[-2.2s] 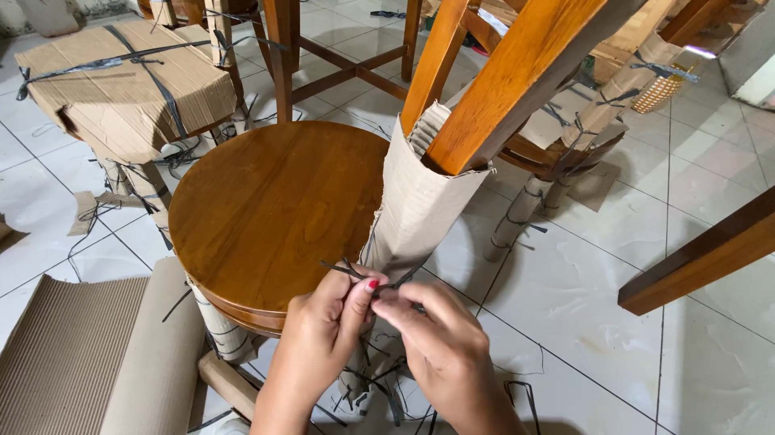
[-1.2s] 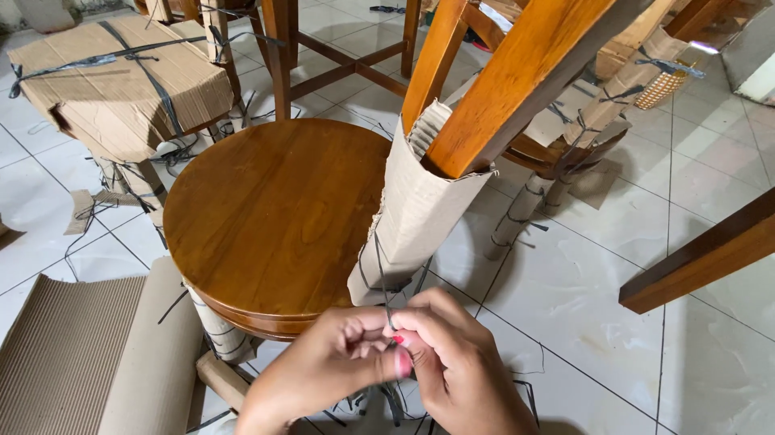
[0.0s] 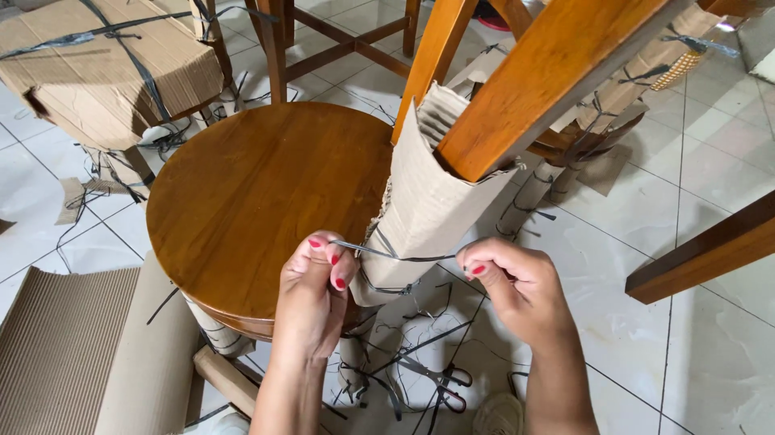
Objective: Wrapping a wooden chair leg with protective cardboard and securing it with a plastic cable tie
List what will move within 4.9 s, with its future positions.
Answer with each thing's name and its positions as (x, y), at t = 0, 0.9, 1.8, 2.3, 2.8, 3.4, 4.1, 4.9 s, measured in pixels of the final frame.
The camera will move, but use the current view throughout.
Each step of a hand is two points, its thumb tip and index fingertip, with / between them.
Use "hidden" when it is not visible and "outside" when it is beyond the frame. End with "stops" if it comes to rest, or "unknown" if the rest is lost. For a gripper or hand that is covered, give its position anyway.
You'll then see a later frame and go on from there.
dark plastic tie strip: (397, 256) (402, 245) (416, 264) (419, 274) (408, 265) (397, 272) (400, 258) (393, 253)
left hand: (322, 236)/(338, 248) (362, 332)/(375, 307) (396, 261)/(389, 263) (405, 279)/(406, 278) (387, 293)/(394, 275) (380, 282)/(390, 274) (388, 266)/(372, 247) (383, 266)/(335, 268)
right hand: (473, 266)/(467, 273) (488, 301)/(484, 296) (484, 344)/(490, 344) (408, 376)/(417, 378) (408, 319)/(401, 296) (404, 274)/(406, 265) (412, 267)/(419, 255) (405, 270)/(401, 259)

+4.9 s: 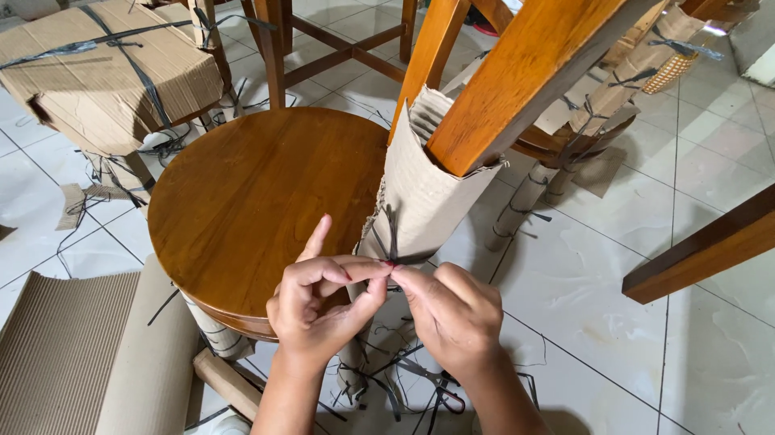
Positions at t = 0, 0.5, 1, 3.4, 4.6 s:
dark plastic tie strip: (392, 260) (395, 276) (396, 277) (423, 265) (423, 265)
dark plastic tie strip: hidden hidden hidden (324, 392) (416, 379)
left hand: (383, 273)/(336, 275) (382, 287)/(344, 236) (379, 292)/(349, 272) outside (409, 378)/(407, 412)
right hand: (404, 277)/(400, 266) (406, 293)/(398, 282) (413, 296)/(413, 287) (358, 415)/(340, 413) (442, 375)/(417, 349)

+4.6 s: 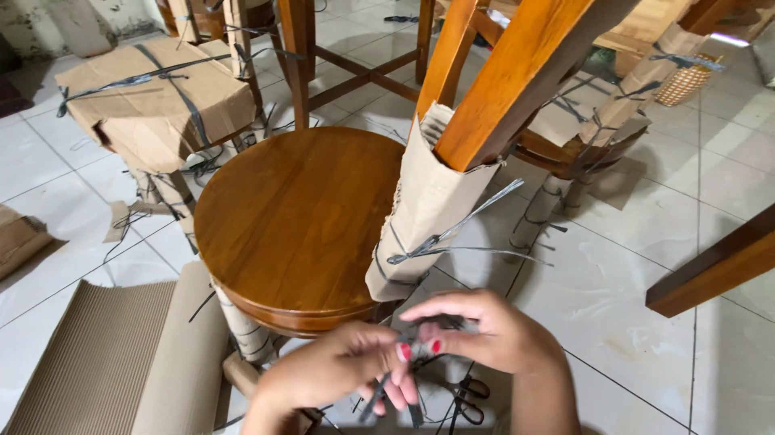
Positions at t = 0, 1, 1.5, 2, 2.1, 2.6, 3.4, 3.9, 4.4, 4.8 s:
dark plastic tie strip: (409, 353) (402, 137) (382, 169) (361, 184) (358, 202) (451, 198) (472, 212) (447, 215) (436, 219) (446, 202)
corrugated cardboard sleeve: (429, 208) (422, 209) (423, 201) (421, 199) (425, 200) (441, 162) stops
left hand: (404, 354)/(402, 384) (417, 184)/(403, 151) (402, 190)/(415, 183) (402, 182)/(406, 170) (408, 196)/(409, 180) (438, 215)/(425, 201) (459, 223)/(468, 211) (426, 211)/(428, 170) (395, 250)/(418, 230) (228, 139)/(248, 149)
right hand: (432, 347)/(410, 326) (484, 237)/(474, 220) (439, 237)/(434, 174) (442, 236)/(436, 179) (442, 245)/(439, 202) (559, 172)/(548, 160) (470, 234)/(467, 220) (461, 227)/(459, 208) (461, 232)/(451, 218) (519, 213)/(505, 201)

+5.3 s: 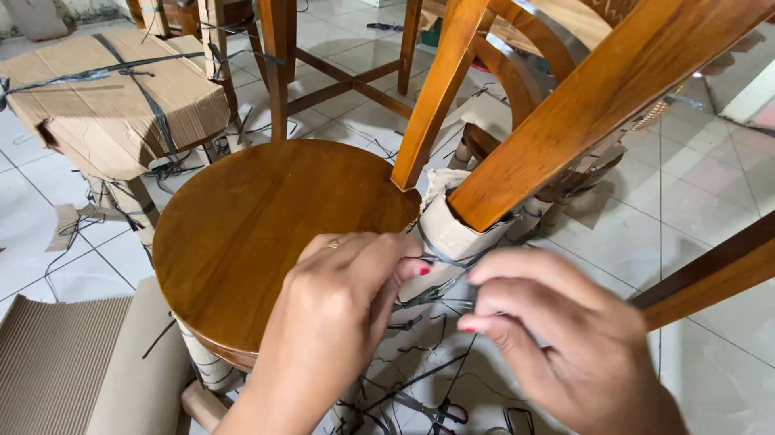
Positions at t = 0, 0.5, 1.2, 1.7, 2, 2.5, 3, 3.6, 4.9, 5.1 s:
dark plastic tie strip: (446, 260) (448, 262) (476, 286) (472, 275) (469, 275) (466, 258) (450, 252) (462, 262) stops
left hand: (401, 279)/(410, 254) (411, 255)/(427, 268) (450, 290)/(462, 286) (454, 291)/(455, 286) (446, 281)/(459, 280) (453, 278)/(429, 216) (450, 269)/(407, 221) (451, 280)/(452, 274) (455, 259)/(446, 260) (447, 256)/(447, 255)
right hand: (469, 321)/(477, 314) (490, 287)/(497, 294) (480, 322)/(496, 307) (446, 323)/(457, 318) (455, 297)/(477, 286) (489, 265)/(488, 259) (468, 269)/(467, 254) (478, 280)/(471, 272) (482, 286)/(471, 271) (491, 274)/(489, 258)

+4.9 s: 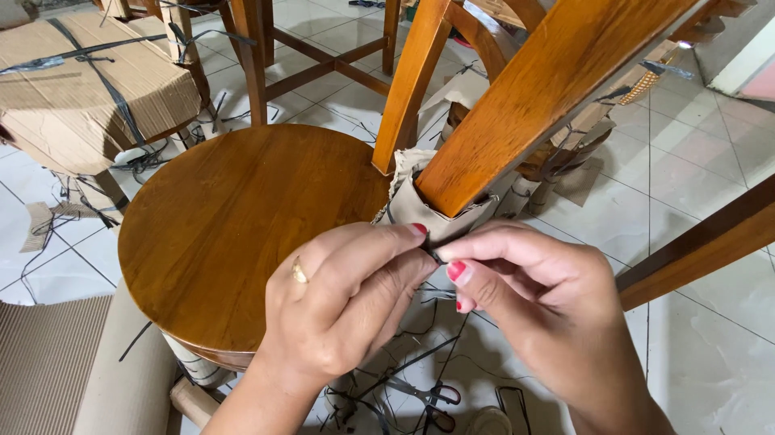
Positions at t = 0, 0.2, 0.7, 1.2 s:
left hand: (426, 252)/(415, 254) (417, 250)/(417, 249) (401, 255)/(413, 249) (418, 259)/(421, 251)
right hand: (457, 280)/(445, 264) (466, 266)/(462, 249) (458, 265)/(444, 249) (465, 272)/(455, 258)

